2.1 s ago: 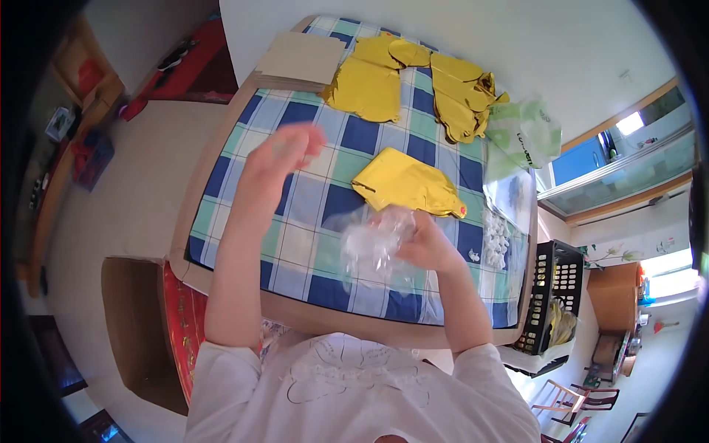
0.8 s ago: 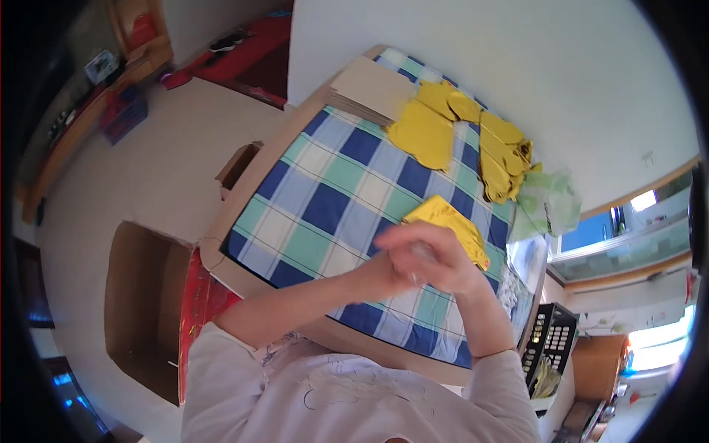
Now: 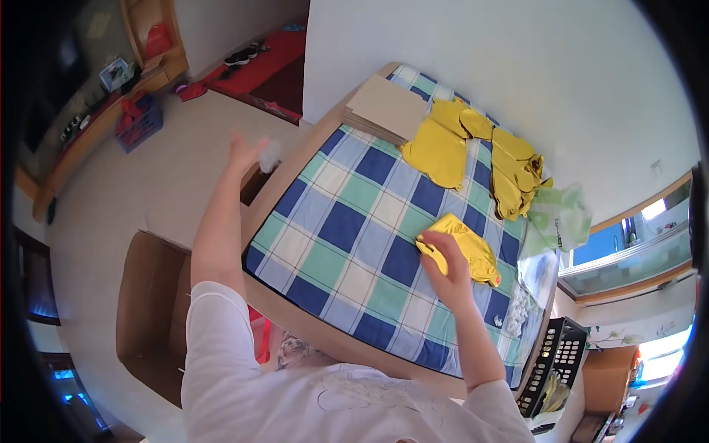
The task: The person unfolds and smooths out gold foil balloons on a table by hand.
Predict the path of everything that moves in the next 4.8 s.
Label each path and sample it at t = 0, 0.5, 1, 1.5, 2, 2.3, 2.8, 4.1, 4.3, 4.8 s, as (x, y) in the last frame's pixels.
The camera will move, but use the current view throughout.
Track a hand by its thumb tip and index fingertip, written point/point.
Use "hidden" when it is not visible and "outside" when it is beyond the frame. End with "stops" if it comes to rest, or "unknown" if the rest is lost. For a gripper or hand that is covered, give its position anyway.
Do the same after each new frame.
stack of gold foil letter A balloons: (463, 248) (453, 252) (445, 251) (443, 247) (387, 229) (386, 231) (403, 208) (321, 229) (318, 228) (306, 163)
left hand: (255, 140)/(237, 122) (411, 248)/(422, 236) (449, 283)/(457, 258) (446, 247)/(444, 238) (357, 223)/(360, 217) (361, 223)/(361, 214) (317, 203)/(320, 197) (252, 219)/(254, 225) (252, 217)/(253, 225) (237, 48)/(245, 47)
right hand: (422, 259)/(427, 238) (495, 266)/(499, 258) (483, 269)/(488, 265) (503, 261)/(489, 260) (460, 289)/(471, 268) (449, 281)/(462, 255) (467, 220)/(461, 218) (398, 227)/(386, 222) (400, 229)/(386, 221) (363, 223)/(350, 219)

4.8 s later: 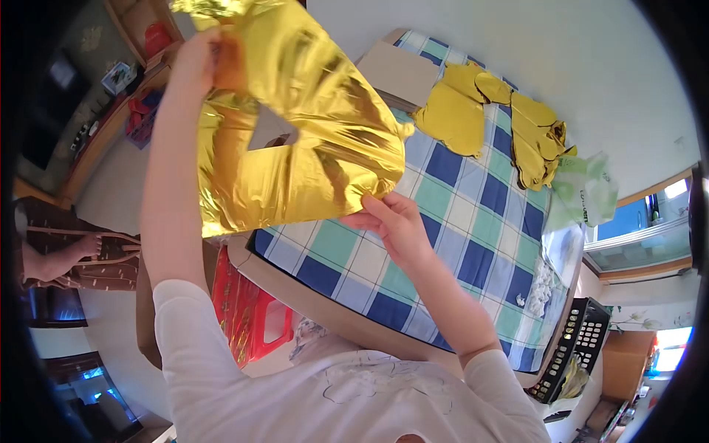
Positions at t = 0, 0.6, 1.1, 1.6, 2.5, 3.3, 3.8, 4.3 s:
stack of gold foil letter A balloons: (305, 138) (345, 187) (347, 190) (355, 179) (341, 192) (351, 189) (336, 180) (356, 222)
left hand: (219, 32)/(227, 30) (374, 241)/(383, 224) (377, 241)/(382, 230) (379, 213)/(374, 217) (260, 161)/(271, 152) (332, 184)/(337, 173) (355, 215)/(358, 201) (284, 129)/(289, 141)
right hand: (367, 198)/(354, 195) (403, 231)/(395, 230) (417, 243)/(411, 237) (415, 242)/(410, 230) (406, 240)/(404, 221) (413, 218)/(411, 214) (386, 198)/(389, 189) (427, 214)/(428, 204)

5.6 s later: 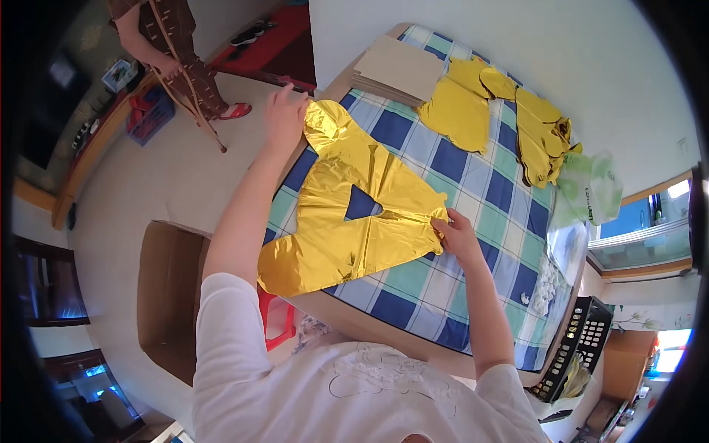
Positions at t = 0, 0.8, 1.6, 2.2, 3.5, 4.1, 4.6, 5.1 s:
gold foil balloon: (458, 111) (458, 111) (458, 111) (458, 111) (458, 111) (463, 92) (465, 102) (465, 102)
left hand: (302, 101)/(303, 95) (297, 117)/(292, 118) (294, 114)/(287, 107) (312, 127)/(315, 120) (303, 123)/(299, 122) (305, 119)/(296, 120) (315, 122)/(310, 116) (307, 98)/(317, 91)
right hand: (434, 220)/(433, 216) (434, 218)/(432, 213) (438, 219)/(446, 203) (356, 176)/(353, 162) (441, 202)/(455, 180) (463, 123)/(465, 114) (401, 209)/(401, 191) (409, 205)/(422, 180)

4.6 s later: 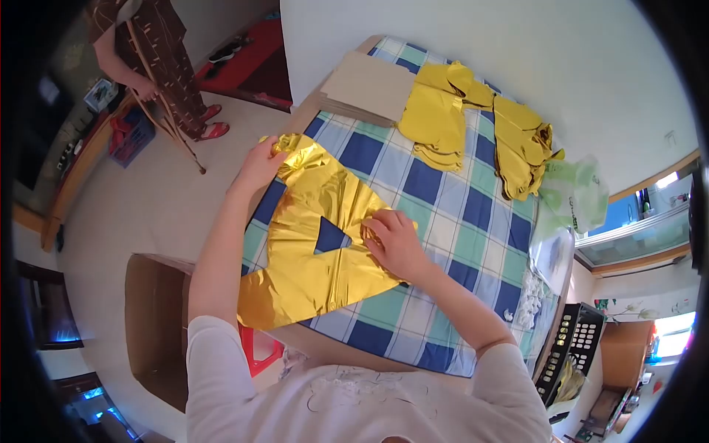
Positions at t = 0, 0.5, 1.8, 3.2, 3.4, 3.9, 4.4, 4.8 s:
stack of gold foil letter A balloons: (330, 253) (330, 257) (313, 191) (308, 181) stops
gold foil letter A balloon: hidden hidden hidden (375, 104) (425, 103) (442, 288) (439, 277) (447, 260)
left hand: (281, 152)/(276, 145) (259, 141)/(271, 129) (281, 246)/(283, 239) (306, 228)/(311, 209) (303, 224)/(311, 206) (307, 212)/(308, 200) (364, 290)/(377, 271) (417, 303)/(428, 286)
right hand: (372, 239)/(371, 221) (381, 234)/(392, 206) (320, 229)/(314, 205) (429, 128)/(426, 117) (492, 140)/(487, 127) (479, 291)/(479, 285) (485, 256)/(492, 233) (508, 243)/(517, 229)

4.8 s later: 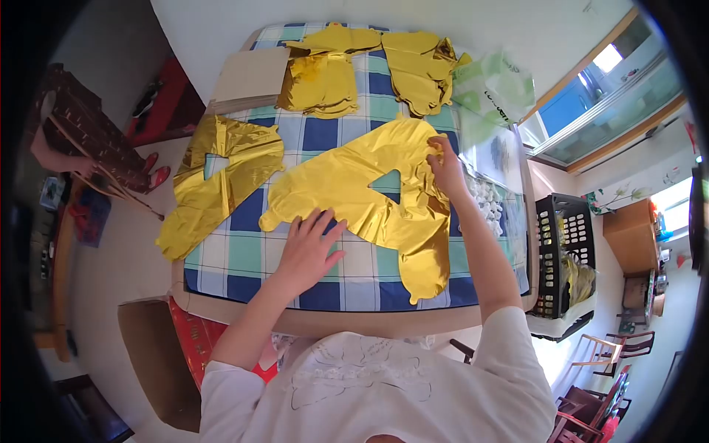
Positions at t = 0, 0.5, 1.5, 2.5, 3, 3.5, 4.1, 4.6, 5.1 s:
gold foil letter A balloon: (382, 199) (398, 171) (387, 227) (310, 169) stops
gold foil balloon: (419, 72) (419, 72) (419, 72) (420, 62) (424, 57) (450, 31) (371, 207) (359, 214) (368, 226)
left hand: (340, 244)/(342, 223) (331, 234)/(332, 211) (347, 234)/(349, 200) (416, 121)/(415, 101) (418, 113)/(421, 97) (424, 96)/(419, 90) (332, 187)/(323, 165) (323, 210)/(318, 184) (325, 217)/(323, 187)
right hand: (429, 157)/(433, 140) (457, 153)/(458, 148) (487, 242)/(490, 231) (425, 105)/(433, 104) (447, 74)/(447, 73) (466, 68)/(466, 62) (407, 254)/(404, 232) (369, 243)/(359, 218) (413, 218)/(414, 193)

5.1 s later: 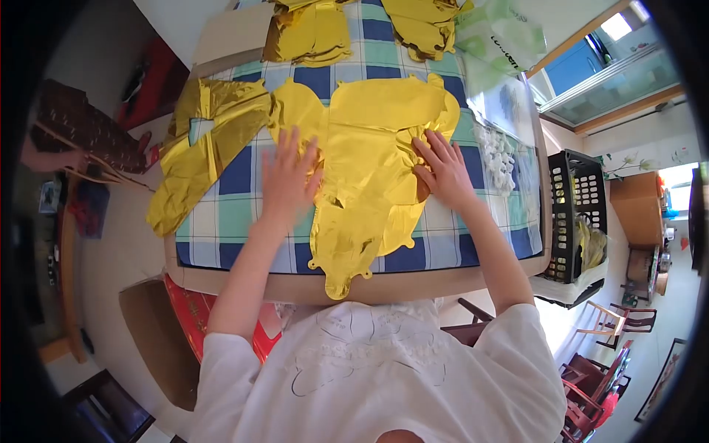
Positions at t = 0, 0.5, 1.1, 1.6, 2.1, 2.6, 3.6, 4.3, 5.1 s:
gold foil balloon: (368, 177) (378, 154) stops
gold foil balloon: (311, 32) (311, 32) (311, 32) (311, 32) (311, 32) (311, 32) (311, 32) (322, 18) (317, 16)
left hand: (319, 170)/(315, 137) (394, 210)/(398, 179) unknown
right hand: (418, 168)/(418, 140) (385, 107)/(379, 89) (436, 123)/(439, 103) (374, 151)/(369, 127) (375, 150)/(369, 126) (324, 117)/(320, 93) (336, 76)/(331, 55) (340, 30)/(341, 29) outside

